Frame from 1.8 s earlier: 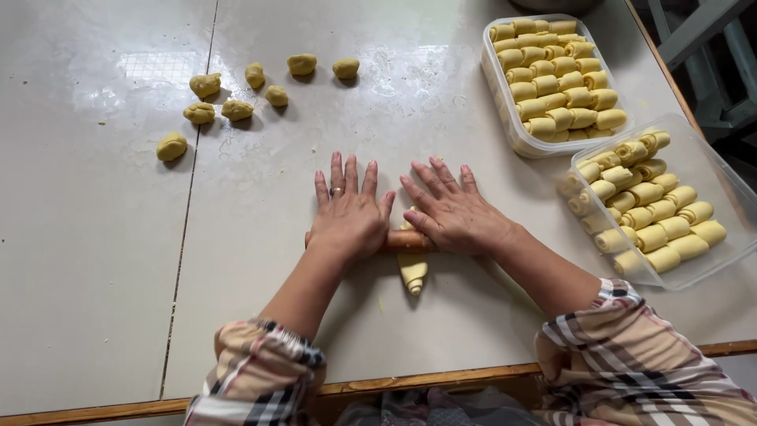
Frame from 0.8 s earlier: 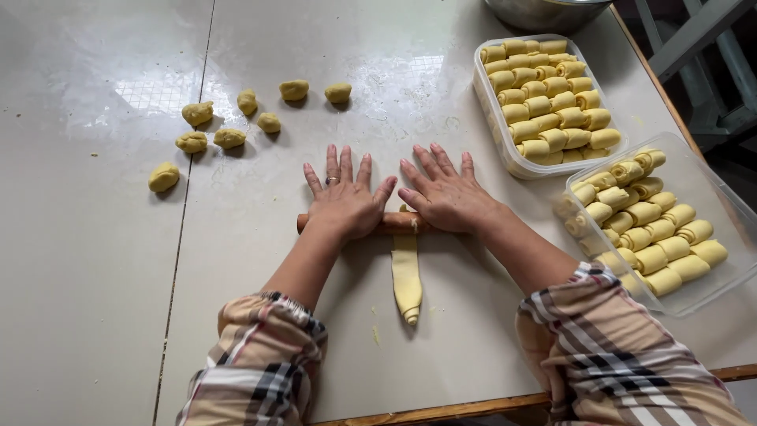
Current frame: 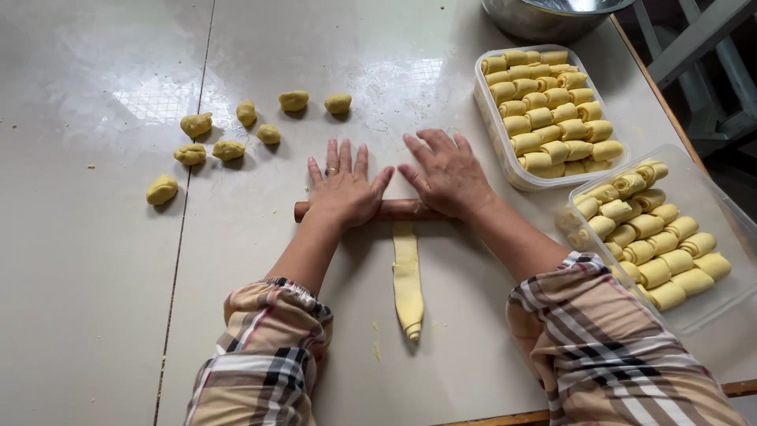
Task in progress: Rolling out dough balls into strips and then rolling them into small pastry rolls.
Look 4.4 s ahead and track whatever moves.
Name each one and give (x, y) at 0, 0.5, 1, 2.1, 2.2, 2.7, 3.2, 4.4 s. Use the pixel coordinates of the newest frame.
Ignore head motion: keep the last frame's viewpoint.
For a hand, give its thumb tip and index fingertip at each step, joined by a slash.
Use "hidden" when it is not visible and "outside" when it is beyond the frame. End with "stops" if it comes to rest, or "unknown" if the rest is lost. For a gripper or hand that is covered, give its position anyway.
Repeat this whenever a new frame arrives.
wooden rolling pin: (390, 211) (385, 270) (392, 296) (400, 386) (401, 386) (398, 320) (398, 277) (393, 200)
yellow dough piece: (407, 271) (407, 285) (405, 272) (409, 320) (409, 327) (412, 357) (410, 307) (408, 290)
left hand: (393, 167)/(364, 147) (388, 232)/(370, 196) (385, 260)/(360, 229) (401, 403)/(371, 341) (391, 367)/(371, 325) (398, 374)/(374, 309) (407, 277)/(363, 229) (386, 159)/(360, 140)
right hand: (400, 168)/(404, 137) (406, 287)/(418, 255) (406, 282)/(409, 247) outside/(420, 381) (443, 407)/(434, 354) (446, 336)/(439, 303) (408, 262)/(415, 219) (393, 165)/(399, 144)

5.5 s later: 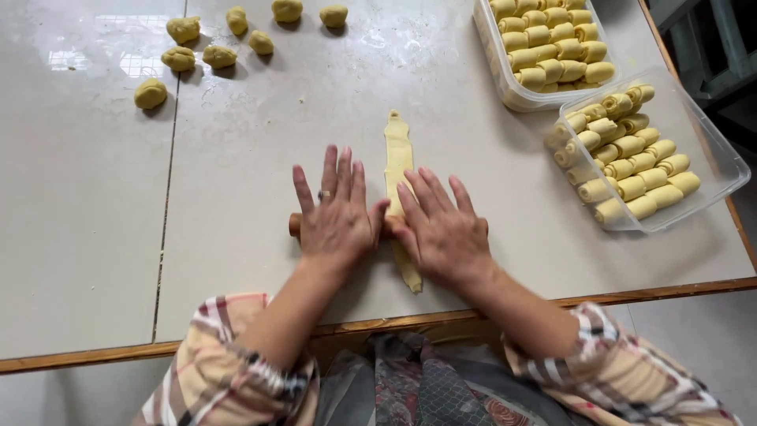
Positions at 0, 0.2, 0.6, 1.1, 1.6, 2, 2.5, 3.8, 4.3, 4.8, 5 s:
wooden rolling pin: (388, 226) (388, 237) (388, 258) (389, 284) (485, 129) (481, 120) stops
yellow dough piece: (399, 196) (399, 199) (396, 203) (401, 214) (405, 217) (399, 215) (399, 222) (402, 233) (405, 248) (407, 260) (407, 270)
left hand: (388, 199)/(357, 162) (384, 232)/(357, 199) (388, 209)/(360, 176) (388, 254)/(356, 212) (356, 168)/(338, 130) (391, 123)/(385, 104) (392, 136)/(389, 131) (403, 196)/(394, 189) (407, 243)/(396, 222) (423, 299)/(402, 237) (417, 284)/(401, 262)
right hand: (393, 226)/(396, 184) (410, 241)/(403, 206) (395, 231)/(399, 196) (405, 300)/(415, 247) (495, 156)/(513, 132) (445, 129)/(426, 104) (405, 126)/(397, 109) (406, 203)/(403, 186) (418, 254)/(403, 205) (416, 271)/(409, 251) (417, 296)/(407, 253)

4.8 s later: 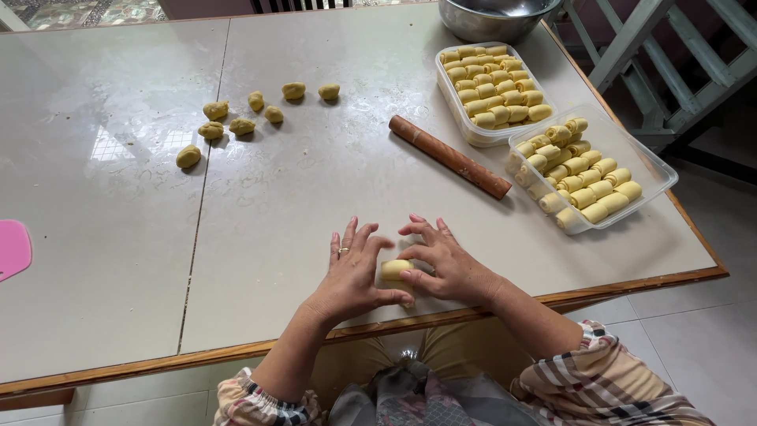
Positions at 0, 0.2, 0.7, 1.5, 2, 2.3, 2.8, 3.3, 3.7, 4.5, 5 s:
wooden rolling pin: (450, 156) (450, 156) (450, 156) (450, 156) (450, 156) (450, 156) (458, 165) (450, 173) (453, 170) (410, 233) (399, 213)
yellow dough piece: (397, 273) (398, 282) (405, 308) (585, 139) (560, 149) (564, 149) (571, 147) stops
yellow dough piece: (273, 115) (273, 115) (273, 115) (273, 115) (273, 115) (273, 115) (265, 115) (396, 234) (394, 236) (390, 240) (386, 229)
left hand: (412, 303)/(391, 253) (406, 290)/(392, 274) (408, 330)/(393, 302) (356, 298)/(315, 259) (355, 296)/(316, 251) (300, 190)/(288, 162) (289, 125)/(287, 119) (401, 216)/(386, 187) (434, 204)/(406, 176) (383, 207)/(364, 186) (374, 182)/(351, 151)
right hand: (404, 280)/(399, 265) (407, 302)/(395, 264) (406, 337)/(391, 286) (582, 151)/(586, 134) (563, 150)/(560, 149) (548, 134)/(560, 95) (452, 175)/(446, 147) (451, 186)/(448, 160) (457, 185)/(455, 158) (396, 227)/(391, 204) (401, 211)/(391, 178)

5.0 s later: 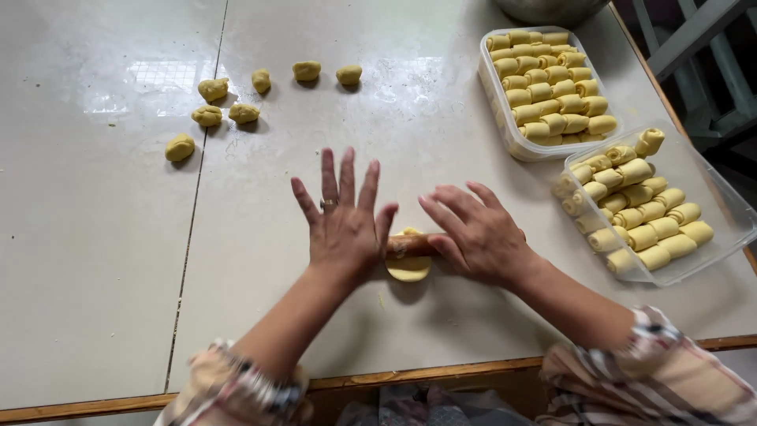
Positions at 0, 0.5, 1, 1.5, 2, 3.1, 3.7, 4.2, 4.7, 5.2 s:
wooden rolling pin: (426, 245) (416, 213) (410, 208) (423, 251) (422, 319) (431, 274) (420, 224) (418, 227) (417, 200) (459, 166)
yellow dough piece: (408, 260) (408, 249) (407, 243) (405, 235) (408, 267) (410, 287) (408, 271) stops
left hand: (399, 206)/(373, 162) (405, 170)/(378, 149) (377, 153)/(353, 114) (399, 192)/(379, 169) (411, 323)/(374, 267) (395, 266)/(368, 224) (390, 174)/(365, 150) (403, 193)/(376, 162) (374, 133)/(348, 100) (397, 201)/(391, 184)
right hand: (430, 244)/(419, 199) (407, 186)/(407, 164) (424, 217)/(432, 204) (407, 210)/(408, 183) (412, 346)/(418, 288) (432, 276)/(430, 235) (414, 188)/(408, 154) (410, 225)/(408, 185) (417, 206)/(419, 171) (454, 180)/(464, 151)

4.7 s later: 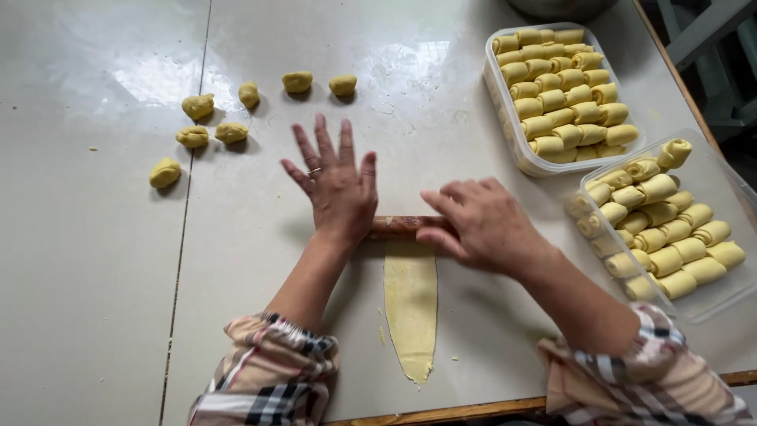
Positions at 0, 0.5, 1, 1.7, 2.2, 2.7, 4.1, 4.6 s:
wooden rolling pin: (420, 228) (465, 186) (469, 192) stops
yellow dough piece: (410, 302) (410, 302) (414, 309) (414, 311) (417, 323) (417, 333) (420, 384) (434, 310)
left hand: (373, 155)/(343, 120) (399, 227)/(393, 206) (412, 246)/(402, 218) (402, 265)/(406, 252) (408, 280)/(408, 268) (409, 294)/(405, 284) (418, 386)/(406, 370) (403, 389)/(359, 322)
right hand: (420, 236)/(422, 194) (460, 201)/(471, 169) (427, 244)/(410, 224) (420, 263)/(420, 252) (421, 277)/(421, 268) (421, 298)/(425, 288) (429, 379)/(429, 359) (427, 308)/(441, 297)

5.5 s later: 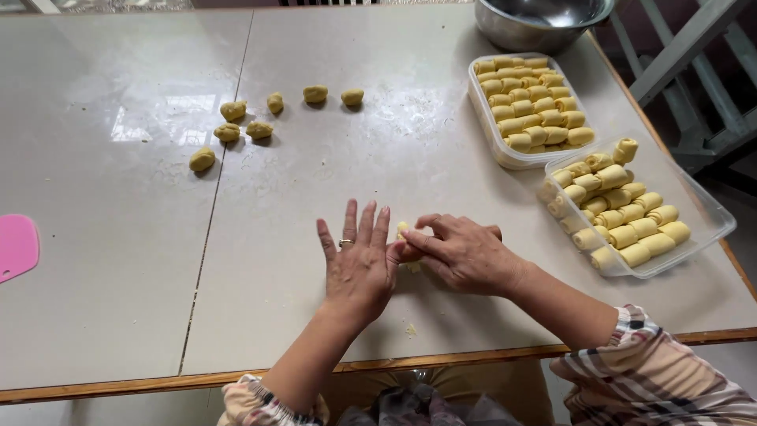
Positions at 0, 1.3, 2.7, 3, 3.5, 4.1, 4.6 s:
wooden rolling pin: (416, 248) (400, 192) (406, 273) (411, 282) (407, 313) (407, 252) (406, 224)
yellow dough piece: (406, 238) (405, 230) (403, 237) (406, 245) (409, 257) stops
left hand: (406, 244)/(386, 210) (387, 154)/(368, 139) (408, 257)/(383, 220) (400, 251)/(378, 223) (408, 312)/(379, 264) (409, 263)/(380, 228) (400, 189)/(372, 177)
right hand: (420, 256)/(400, 232) (397, 159)/(399, 143) (406, 289)/(414, 243) (435, 264)/(428, 226) (408, 332)/(411, 287) (407, 260)/(419, 224) (411, 186)/(406, 154)

